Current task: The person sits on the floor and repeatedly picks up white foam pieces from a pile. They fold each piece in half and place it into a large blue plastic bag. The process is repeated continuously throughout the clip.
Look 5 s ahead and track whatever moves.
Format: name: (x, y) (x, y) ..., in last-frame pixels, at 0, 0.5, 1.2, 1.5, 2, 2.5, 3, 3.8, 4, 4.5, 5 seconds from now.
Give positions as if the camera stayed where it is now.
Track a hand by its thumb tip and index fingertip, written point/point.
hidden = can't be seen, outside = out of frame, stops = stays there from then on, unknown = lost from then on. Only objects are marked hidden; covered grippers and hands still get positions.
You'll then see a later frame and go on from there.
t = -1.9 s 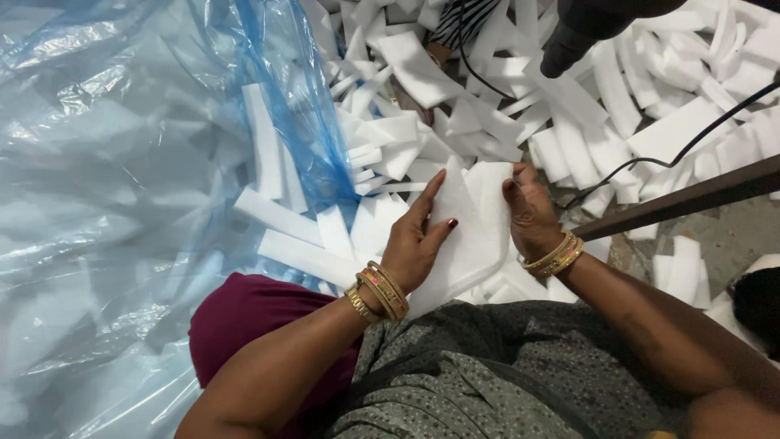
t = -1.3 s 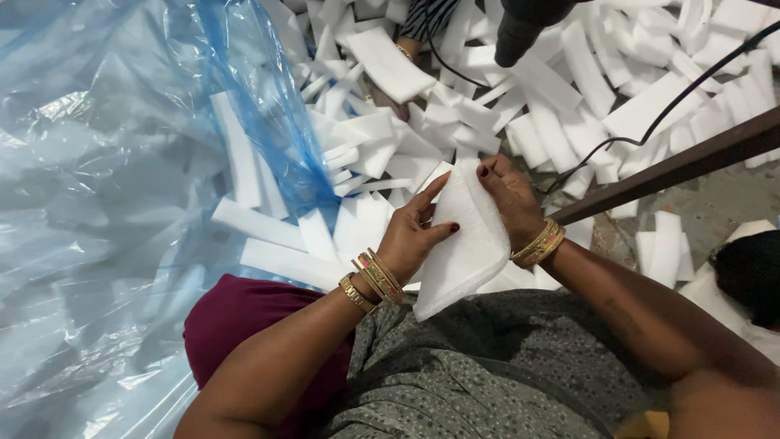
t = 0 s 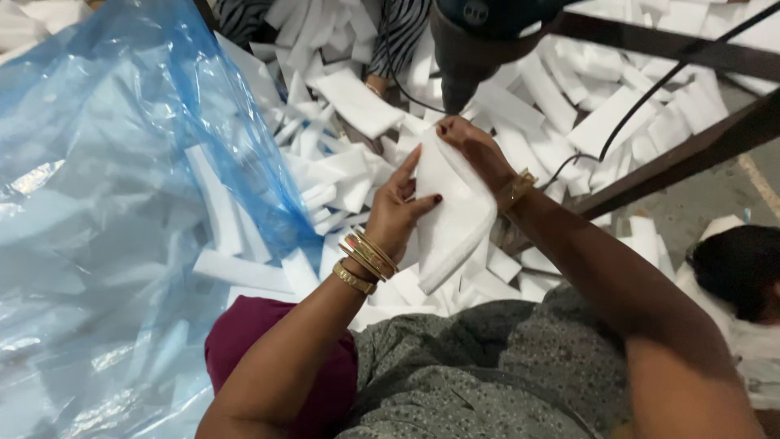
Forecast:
folded white foam corner piece: (455, 210) (463, 274) (464, 292) (463, 294) (433, 264) (425, 248) (424, 253) (425, 249) (416, 206) (451, 143) (431, 213)
left hand: (438, 199)/(420, 146) (459, 268)/(439, 205) (465, 289)/(449, 220) (465, 293)/(454, 225) (431, 268)/(423, 198) (436, 264)/(396, 183) (452, 270)/(403, 189) (411, 230)/(387, 182) (394, 186)/(380, 168) (420, 131)/(407, 119) (417, 203)/(406, 179)
right hand: (443, 129)/(429, 130) (456, 196)/(432, 190) (465, 191)/(428, 180) (468, 182)/(426, 180) (486, 166)/(444, 165) (457, 200)/(428, 181) (445, 215)/(428, 189) (454, 195)/(428, 179) (479, 164)/(459, 161) (524, 144)/(505, 139) (455, 203)/(448, 172)

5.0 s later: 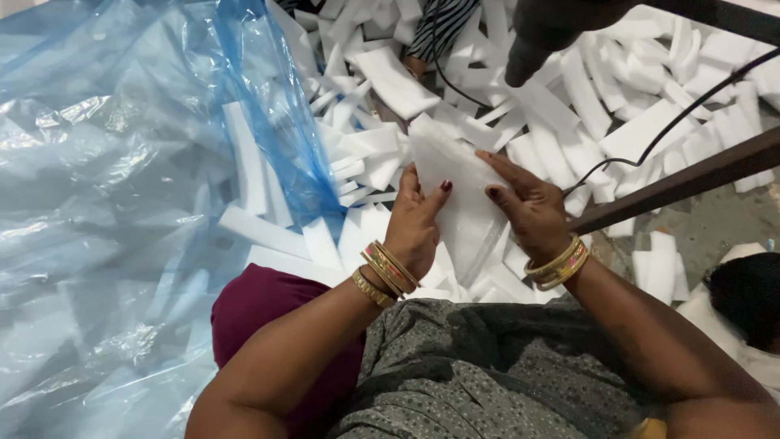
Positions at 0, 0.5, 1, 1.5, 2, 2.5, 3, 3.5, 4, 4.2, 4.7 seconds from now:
folded white foam corner piece: (461, 198) (453, 209) (449, 202) (456, 224) (459, 222) (477, 249) (475, 242) (477, 217) (485, 137) (482, 147) (478, 230)
left hand: (448, 184)/(439, 160) (446, 198)/(434, 170) (429, 197)/(430, 170) (426, 241)/(435, 255) (441, 232)/(419, 159) (467, 264)/(460, 187) (478, 260)/(458, 183) (465, 227)/(467, 153) (475, 143)/(469, 67) (473, 150)/(463, 75) (490, 250)/(470, 166)
right hand: (487, 189)/(484, 157) (480, 200)/(475, 173) (515, 174)/(483, 161) (486, 185)/(456, 187) (509, 186)/(495, 164) (495, 194)/(482, 164) (487, 180)/(470, 169) (500, 153)/(478, 148) (504, 67)/(494, 62) (499, 80)/(490, 74) (491, 169)/(476, 164)

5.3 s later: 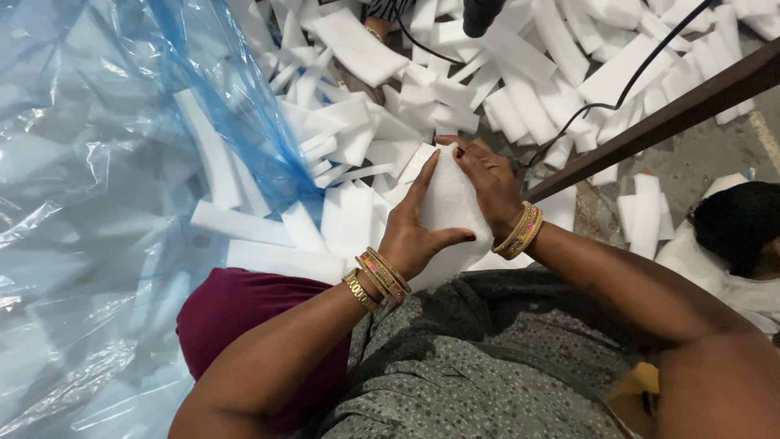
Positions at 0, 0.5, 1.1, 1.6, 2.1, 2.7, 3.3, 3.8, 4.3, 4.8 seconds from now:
folded white foam corner piece: (452, 215) (449, 211) (449, 212) (449, 197) (455, 124) (465, 234) (437, 211) (369, 198) (401, 161) (393, 165)
left hand: (473, 240)/(437, 150) (473, 239)/(437, 148) (447, 210)/(428, 135) (447, 194)/(436, 126) (458, 112)/(436, 40) (465, 227)/(459, 171) (443, 217)/(414, 136) (404, 207)/(434, 160) (349, 188)/(300, 135) (370, 237)/(337, 156)
right hand: (460, 152)/(438, 146) (454, 147)/(432, 141) (476, 134)/(453, 147) (489, 109)/(465, 133) (517, 14)/(462, 28) (472, 131)/(453, 156) (464, 132)/(437, 145) (444, 176)/(434, 166) (474, 144)/(463, 126) (470, 140)/(464, 120)

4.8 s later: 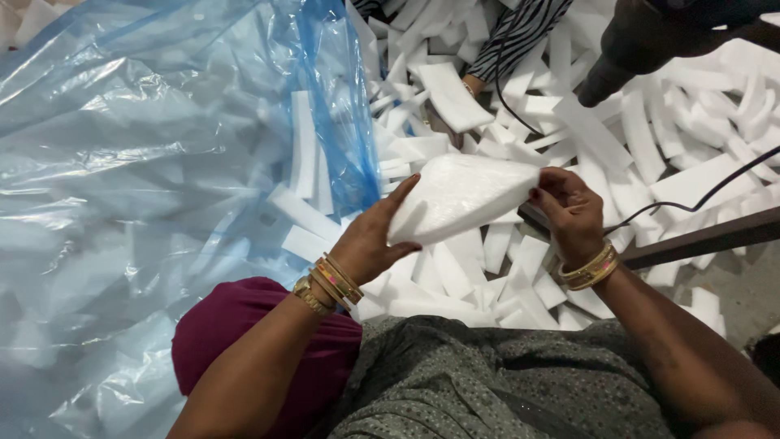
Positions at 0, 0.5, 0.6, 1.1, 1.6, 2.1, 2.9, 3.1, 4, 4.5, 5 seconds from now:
folded white foam corner piece: (463, 195) (451, 212) (451, 219) (454, 231) (458, 229) hidden hidden hidden hidden hidden hidden
long white foam strip: hidden hidden hidden hidden hidden hidden (449, 253) (449, 253) (433, 204) (366, 180) (354, 192)
left hand: (426, 253)/(419, 173) (399, 222)/(396, 208) (398, 222)/(398, 215) (396, 224)/(408, 229) (401, 222)/(405, 241) (252, 77)/(267, 73) (371, 191)/(366, 163) (367, 193)/(361, 166) (371, 207)/(350, 198) (381, 133)/(373, 113) (391, 133)/(376, 120)
right hand: (539, 193)/(538, 173) (522, 213)/(517, 178) (517, 220)/(513, 181) (518, 224)/(515, 183) (525, 201)/(516, 176) (506, 221)/(494, 203) (504, 251)/(497, 236) (465, 244)/(472, 237) (450, 225)/(452, 223) (397, 203)/(393, 195) (432, 182)/(423, 174)

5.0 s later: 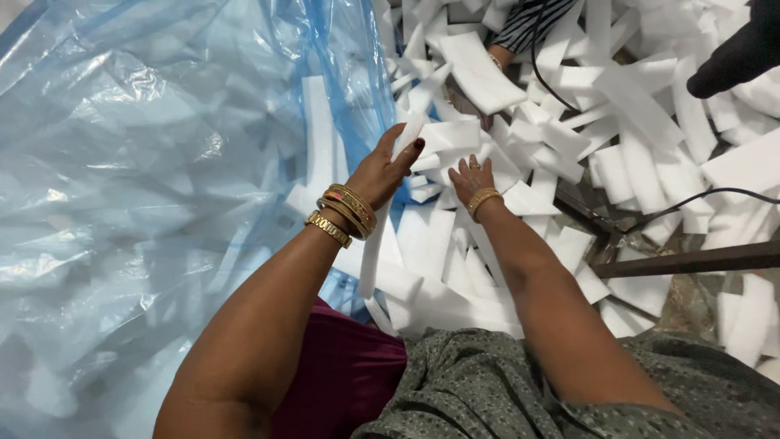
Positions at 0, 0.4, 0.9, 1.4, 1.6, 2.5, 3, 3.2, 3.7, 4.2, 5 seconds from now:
long white foam strip: (383, 207) (380, 205) (400, 206) (403, 209) (397, 210) (384, 218) (414, 232) (442, 259) (471, 293) (475, 292) (523, 230)
triangular white foam piece: hidden hidden (485, 230) (485, 230) (485, 230) (466, 217) (514, 247) (526, 260) (530, 268) (532, 273) (603, 217)
rectangular white foam piece: hidden (462, 206) (545, 221) (572, 236) (611, 329) (583, 306) hidden hidden hidden hidden hidden
left hand: (422, 143)/(404, 124) (429, 148)/(414, 126) (458, 148)/(448, 129) (467, 154)/(451, 134) (461, 155)/(446, 134) (435, 148)/(429, 146) (433, 160)/(435, 145) (446, 186)/(463, 205) (470, 205)/(488, 186) (474, 205)/(492, 195) (533, 140)/(567, 156)
right hand: (460, 180)/(450, 170) (486, 210)/(476, 200) (582, 224)/(566, 205) (621, 244)/(601, 227) (617, 280)/(608, 277) (472, 225)/(478, 211) (528, 231)/(517, 217) (538, 248)/(527, 212) (535, 256)/(528, 213) (540, 261)/(530, 217) (589, 195)/(577, 162)

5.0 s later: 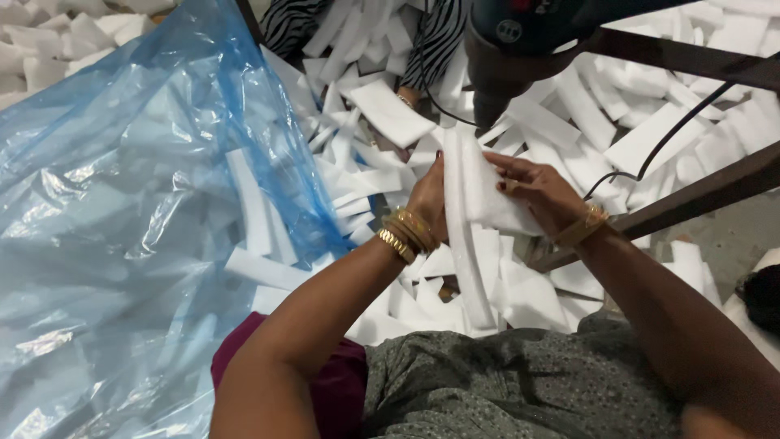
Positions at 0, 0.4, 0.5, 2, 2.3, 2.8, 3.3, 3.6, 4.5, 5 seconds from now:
long white foam strip: (458, 229) (482, 203) (486, 218) (409, 187) (367, 201) (342, 185) (353, 194) (348, 197) (410, 262) (419, 269)
triangular white foam piece: (497, 198) (525, 167) (525, 178) (431, 209) (407, 227) (385, 205) (386, 219) (380, 220) (425, 296) (446, 294)
triangular white foam piece: (438, 263) (438, 263) (438, 263) (438, 263) (438, 263) (438, 263) (438, 263) (423, 236) (429, 257) (442, 244)
left hand: (444, 151)/(477, 157) (470, 104)/(503, 114) (466, 121)/(499, 127) (382, 165)/(384, 143) (357, 155)/(346, 151) (343, 145)/(321, 124) (356, 148)/(346, 128) (350, 148)/(338, 130) (420, 216)/(406, 184) (420, 221)/(414, 191)
right hand: (500, 185)/(485, 160) (529, 146)/(517, 121) (529, 158)/(515, 132) (454, 226)/(440, 183) (416, 237)/(416, 237) (433, 227)/(436, 201) (420, 251)/(435, 245) (446, 225)/(439, 212) (450, 235)/(446, 214) (458, 222)/(452, 202)

